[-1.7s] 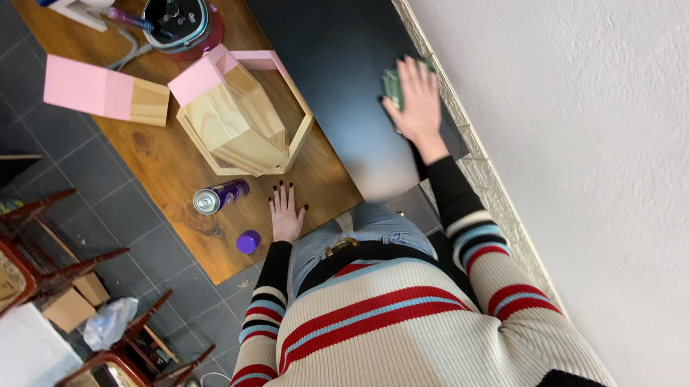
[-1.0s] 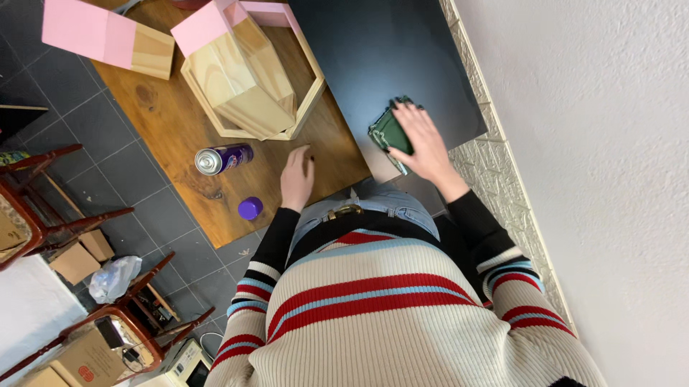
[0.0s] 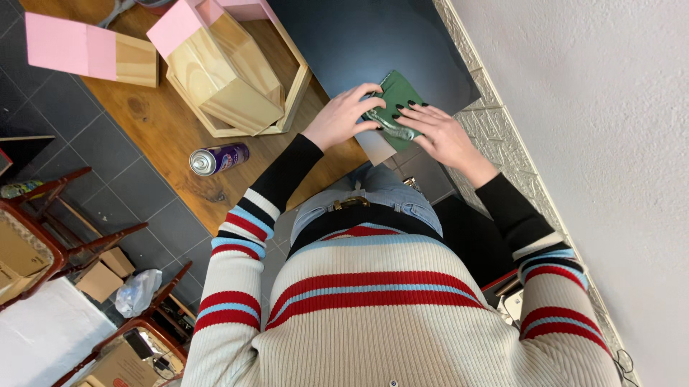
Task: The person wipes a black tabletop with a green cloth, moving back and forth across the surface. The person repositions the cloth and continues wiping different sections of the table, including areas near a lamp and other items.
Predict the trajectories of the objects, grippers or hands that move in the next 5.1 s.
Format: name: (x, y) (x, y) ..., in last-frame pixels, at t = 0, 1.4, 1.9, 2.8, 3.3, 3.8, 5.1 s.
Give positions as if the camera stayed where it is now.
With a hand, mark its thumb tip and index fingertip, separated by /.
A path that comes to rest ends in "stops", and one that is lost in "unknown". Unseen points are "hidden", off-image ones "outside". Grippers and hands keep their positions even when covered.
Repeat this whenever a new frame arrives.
green cloth: (395, 109) (390, 81) (376, 15) (359, 38) (439, 78) (371, 117) outside
left hand: (377, 123)/(382, 106) (309, 150)/(303, 131) (306, 165)/(288, 147) (307, 166)/(289, 148) (306, 170)/(290, 151) (305, 171)/(289, 151) (307, 159)/(287, 145)
right hand: (406, 136)/(397, 116) (381, 94)/(375, 63) (342, 19)/outside (329, 47)/(340, 4) (402, 79)/(423, 41) (340, 134)/(343, 94) (359, 9)/outside

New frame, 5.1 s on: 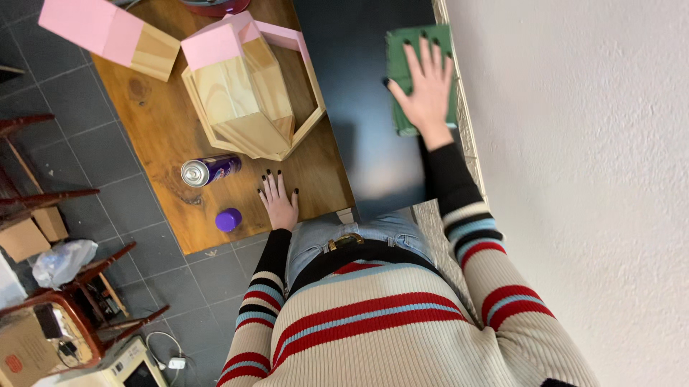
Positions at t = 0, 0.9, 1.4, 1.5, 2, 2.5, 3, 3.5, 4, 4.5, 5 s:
green cloth: (422, 80) (382, 56) (412, 98) (421, 64) (351, 96) (399, 11) (339, 93) (378, 13) (371, 117) (369, 11) (387, 98)
right hand: (385, 82)/(404, 46) (349, 68)/(358, 26) (376, 112)/(383, 79) (385, 70)/(398, 31) (326, 120)/(321, 80) (363, 10)/outside (313, 111)/(308, 69) (349, 4)/outside (342, 135)/(337, 95) (334, 17)/outside (351, 107)/(358, 67)

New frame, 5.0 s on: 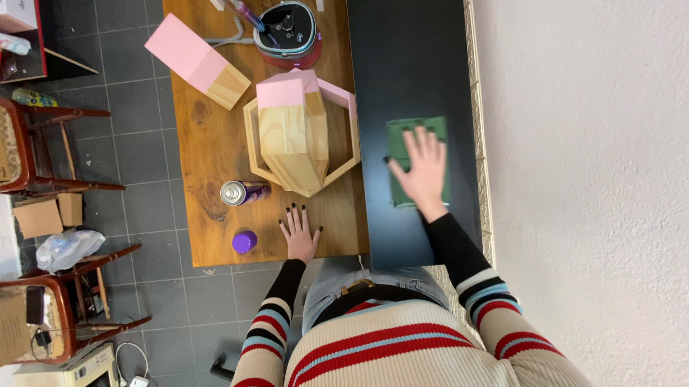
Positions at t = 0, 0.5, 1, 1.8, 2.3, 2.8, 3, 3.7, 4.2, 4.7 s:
green cloth: (418, 161) (421, 114) (439, 133) (444, 135) (398, 63) (384, 124) (371, 83) (359, 69) (430, 73) (381, 92)
left hand: (318, 225)/(305, 206) (328, 233)/(307, 207) (336, 232)/(332, 207) (343, 215)/(349, 197) (339, 210)/(347, 195) stops
right hand: (384, 163)/(397, 131) (392, 104)/(415, 77) (407, 128)/(426, 99) (410, 142)/(420, 109) (367, 63)/(381, 28) (353, 133)/(360, 99) (341, 91)/(348, 55) (331, 78)/(336, 39) (399, 66)/(425, 36) (353, 96)/(356, 68)

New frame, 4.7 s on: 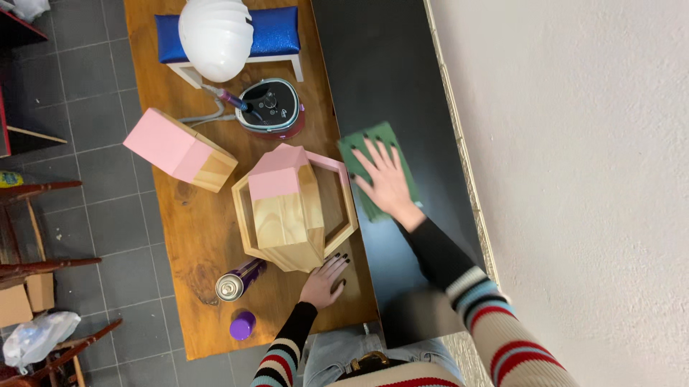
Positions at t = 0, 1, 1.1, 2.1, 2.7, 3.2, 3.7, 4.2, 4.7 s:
green cloth: (379, 171) (401, 160) (421, 147) (423, 106) (361, 84) (368, 108) (361, 122) (404, 77) (372, 119)
right hand: (351, 177)/(351, 150) (362, 160)/(367, 131) (385, 141)/(393, 114) (388, 102)/(392, 73) (327, 87)/(327, 57) (333, 108)/(338, 77) (327, 129)/(326, 99) (367, 69)/(378, 42) (342, 127)/(344, 94)

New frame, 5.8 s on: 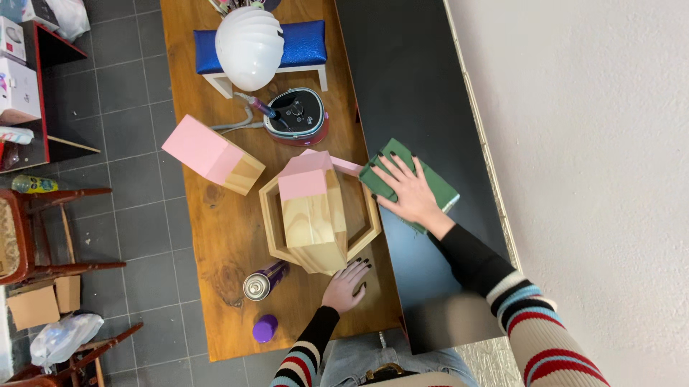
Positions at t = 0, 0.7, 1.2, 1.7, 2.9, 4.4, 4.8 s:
green cloth: (409, 185) (385, 123) (399, 148) (425, 122) (454, 159) (418, 185) (440, 138)
right hand: (374, 199)/(371, 169) (352, 122)/(356, 96) (364, 153)/(364, 126) (402, 108)/(419, 84) (418, 163)/(420, 135) (392, 179)/(393, 156) (421, 120)/(432, 103)

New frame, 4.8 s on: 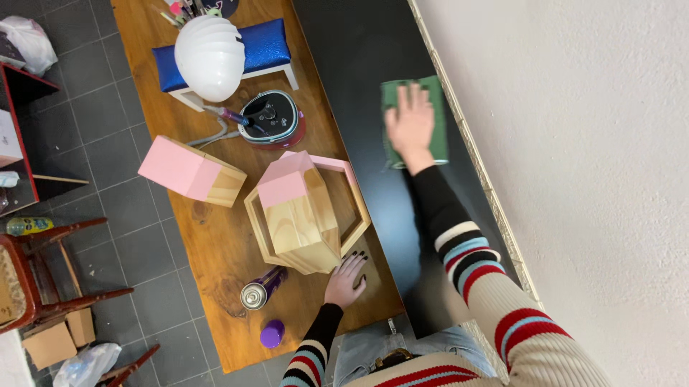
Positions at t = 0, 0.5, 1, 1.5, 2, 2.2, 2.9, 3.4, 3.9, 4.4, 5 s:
green cloth: (415, 121) (435, 153) (372, 130) (421, 116) (390, 168) (427, 134) (414, 144) (371, 145) (417, 109) (410, 129) (366, 124)
right hand: (393, 106)/(402, 87) (401, 145)/(412, 119) (343, 126)/(351, 97) (388, 107)/(401, 79) (355, 178)/(355, 142) (390, 130)/(401, 100) (378, 147)/(383, 114) (343, 152)/(346, 117) (383, 103)/(395, 72) (377, 128)/(380, 97) (336, 126)/(334, 95)

